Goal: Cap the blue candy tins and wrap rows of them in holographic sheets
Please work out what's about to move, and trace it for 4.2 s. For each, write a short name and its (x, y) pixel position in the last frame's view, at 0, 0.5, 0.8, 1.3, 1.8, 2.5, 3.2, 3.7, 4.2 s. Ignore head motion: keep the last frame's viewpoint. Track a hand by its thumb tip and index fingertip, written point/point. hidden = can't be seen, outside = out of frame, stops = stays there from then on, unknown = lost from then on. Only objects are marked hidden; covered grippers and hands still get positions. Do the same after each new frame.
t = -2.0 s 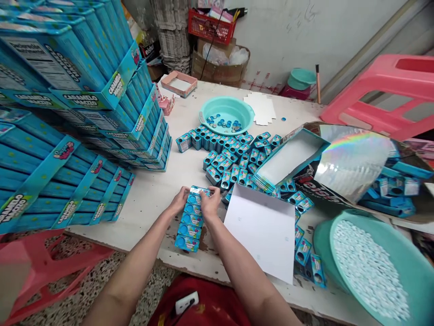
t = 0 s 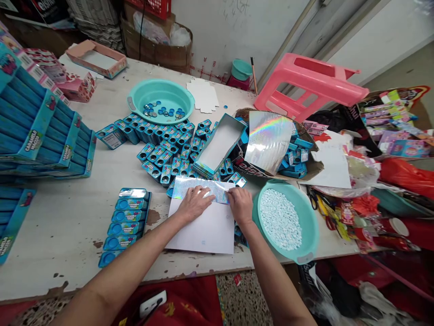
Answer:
holographic sticker strip: (220, 191) (210, 202) (151, 219) (128, 206) stops
left hand: (210, 202)/(215, 197) (204, 206)/(206, 191) (144, 224)/(148, 225) (109, 207)/(111, 205) (117, 206)/(119, 202) (176, 187)/(177, 176) (208, 212)/(212, 199) (207, 213)/(211, 199) (207, 209)/(210, 194)
right hand: (229, 193)/(229, 193) (222, 211)/(224, 213) (155, 219)/(157, 222) (129, 204)/(131, 208) (133, 205)/(137, 204) (221, 188)/(219, 186) (220, 190)/(220, 186) (221, 192)/(220, 188) (233, 202)/(235, 203)

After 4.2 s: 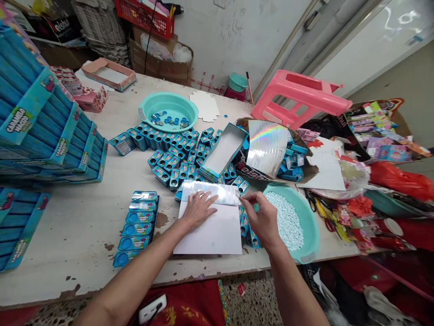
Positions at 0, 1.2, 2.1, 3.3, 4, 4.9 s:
white backing sheet with holographic stickers: (210, 220) (200, 228) (200, 228) (211, 220) (212, 219) (206, 223)
holographic sticker strip: (229, 197) (142, 226) (138, 219) stops
holographic sticker strip: hidden hidden hidden hidden (224, 194) (124, 237)
left hand: (216, 209)/(217, 195) (131, 233)/(133, 235) (126, 222)/(127, 224) (217, 200)/(220, 190) (216, 200)/(218, 191) (116, 236)/(120, 230)
right hand: (242, 199)/(243, 201) (147, 222)/(154, 227) (141, 218)/(151, 215) (226, 188)/(225, 180) (228, 191)/(228, 193) (134, 231)/(138, 232)

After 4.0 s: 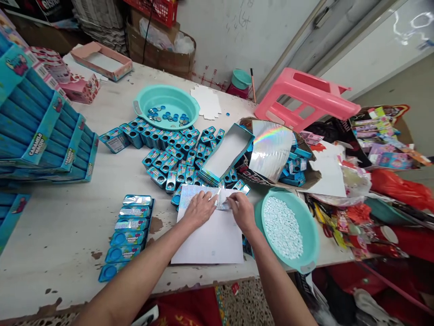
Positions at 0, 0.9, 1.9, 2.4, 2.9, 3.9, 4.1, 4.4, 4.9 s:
white backing sheet with holographic stickers: (210, 226) (204, 234) (204, 234) (207, 232) stops
holographic sticker strip: (224, 201) (112, 249) (125, 238) stops
holographic sticker strip: hidden hidden hidden hidden hidden (170, 249) (112, 270) (115, 259) (121, 257)
left hand: (215, 206)/(218, 196) (101, 250)/(106, 242) (113, 240)/(113, 240) (194, 204)/(197, 200) (214, 204)/(215, 199) (163, 252)/(166, 258) (105, 270)/(112, 259) (99, 260)/(105, 254) (107, 260)/(111, 255)
right hand: (229, 198)/(229, 200) (123, 243)/(128, 244) (131, 242)/(135, 235) (223, 199)/(219, 196) (219, 195)/(218, 187) (175, 248)/(180, 248) (127, 262)/(133, 263) (118, 257)/(123, 259) (131, 255)/(139, 252)

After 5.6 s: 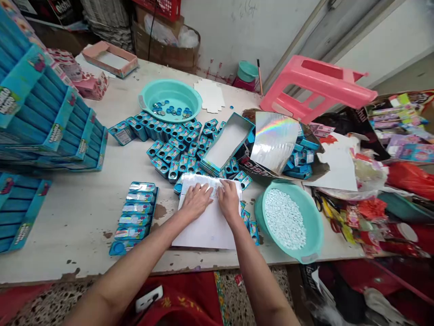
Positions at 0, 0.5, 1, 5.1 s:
left hand: (212, 199)/(214, 190) (211, 205)/(214, 192) (209, 206)/(213, 192) (212, 152)/(206, 151)
right hand: (219, 189)/(217, 182) (216, 190)/(216, 186) (216, 191)/(215, 188) (238, 200)/(247, 192)

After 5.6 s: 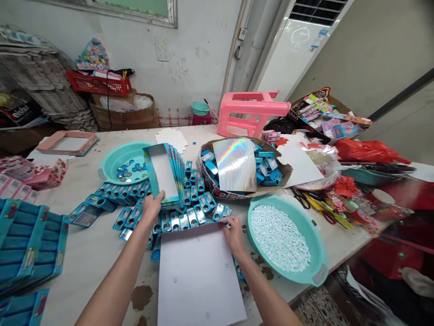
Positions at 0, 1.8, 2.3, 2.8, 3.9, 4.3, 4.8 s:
white backing sheet with holographic stickers: (199, 274) (209, 237) stops
nested stack of blue display trays: (165, 174) (215, 151) stops
teal basin of blue caps: (125, 164) (125, 164) (134, 160) (132, 165) stops
pair of blue candy tins: (85, 214) (85, 214) (85, 214) (95, 207) (88, 210) (88, 213) (88, 214)

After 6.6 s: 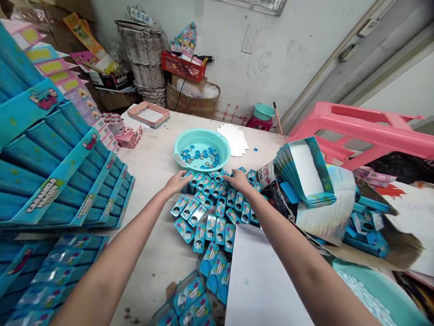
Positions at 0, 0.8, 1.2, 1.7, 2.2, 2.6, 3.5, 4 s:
large cluster of blue candy tins: (209, 206) (204, 218) (199, 229) (194, 247) (191, 253) (198, 246) stops
left hand: (192, 176)/(188, 174) (189, 189)/(193, 184) (177, 207)/(183, 200) (170, 227)/(176, 222) (181, 204)/(174, 191) (174, 209)/(176, 202) unknown
right hand: (222, 176)/(228, 170) (204, 181)/(206, 179) (198, 190)/(199, 189) (192, 208)/(193, 203) (190, 202)/(193, 200) (202, 164)/(207, 163) unknown

